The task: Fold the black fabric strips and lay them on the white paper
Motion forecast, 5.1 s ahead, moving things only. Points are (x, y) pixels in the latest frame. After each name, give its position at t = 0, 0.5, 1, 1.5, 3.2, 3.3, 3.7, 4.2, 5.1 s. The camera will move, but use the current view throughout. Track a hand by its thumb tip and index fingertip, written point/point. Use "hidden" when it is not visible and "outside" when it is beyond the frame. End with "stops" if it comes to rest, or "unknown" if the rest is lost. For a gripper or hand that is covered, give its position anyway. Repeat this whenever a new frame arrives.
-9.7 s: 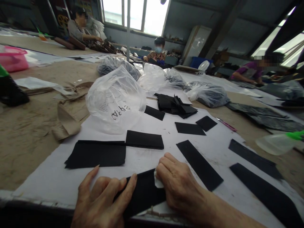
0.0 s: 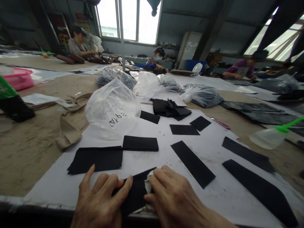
black fabric strip: (137, 192) (140, 190) (137, 192) (140, 191) hidden (103, 185) (99, 159) (102, 157) (99, 157)
crumpled white wiping cloth: (149, 182) (153, 174) hidden hidden (169, 154) stops
right hand: (154, 186)/(149, 194) (160, 173)/(157, 188) (155, 177)/(152, 191) (160, 174)/(157, 186) unknown

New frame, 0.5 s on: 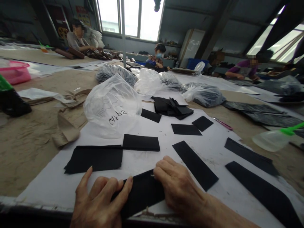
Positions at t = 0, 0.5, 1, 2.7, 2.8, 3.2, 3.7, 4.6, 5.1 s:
black fabric strip: (141, 192) (137, 194) (140, 193) hidden (102, 186) (98, 158) (101, 156) (98, 157) (93, 158)
crumpled white wiping cloth: (153, 175) hidden hidden (171, 154) stops
right hand: (162, 175)/(159, 191) (156, 179)/(153, 193) (161, 175)/(158, 188) unknown

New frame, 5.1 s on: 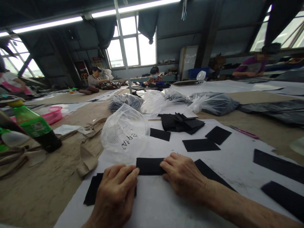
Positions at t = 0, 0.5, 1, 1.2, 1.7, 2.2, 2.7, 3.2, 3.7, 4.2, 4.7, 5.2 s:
black fabric strip: (153, 166) (159, 150) (164, 182) (165, 203) (172, 218) (174, 220) (172, 218) (169, 212) (171, 215) (170, 210) (166, 207) (162, 204)
crumpled white wiping cloth: (186, 179) (186, 179) (186, 179) (186, 179) (186, 179) (186, 179) (186, 179) (186, 179) (186, 179) (186, 179) (183, 182) (161, 189)
left hand: (132, 180)/(139, 169) (134, 174)/(135, 161) (144, 168)/(143, 158) (140, 185)/(140, 164) (150, 211)/(170, 195) (148, 214)/(171, 196) (150, 206)/(170, 194) (139, 195)/(162, 184) (143, 185)/(158, 184) (171, 223)/(180, 210) unknown
right hand: (169, 170)/(167, 173) (173, 150)/(170, 154) (178, 172)/(178, 177) (182, 194)/(184, 203) (185, 201)/(184, 214) (199, 217)/(179, 207) (196, 225)/(178, 209) (196, 220)/(178, 207) unknown

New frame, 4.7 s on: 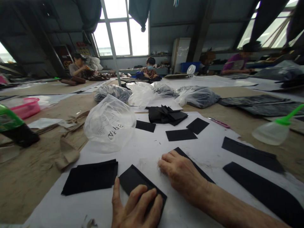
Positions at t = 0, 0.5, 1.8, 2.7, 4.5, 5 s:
black fabric strip: (140, 189) (138, 187) (147, 201) (146, 199) (130, 161) (135, 178)
crumpled white wiping cloth: (161, 168) (140, 175) (136, 171) (146, 182) (182, 167) (168, 190)
right hand: (169, 167)/(161, 169) (142, 171)/(141, 173) (144, 169)/(143, 176) (155, 181)/(154, 190) (184, 163)/(187, 174) (173, 184)/(175, 197)

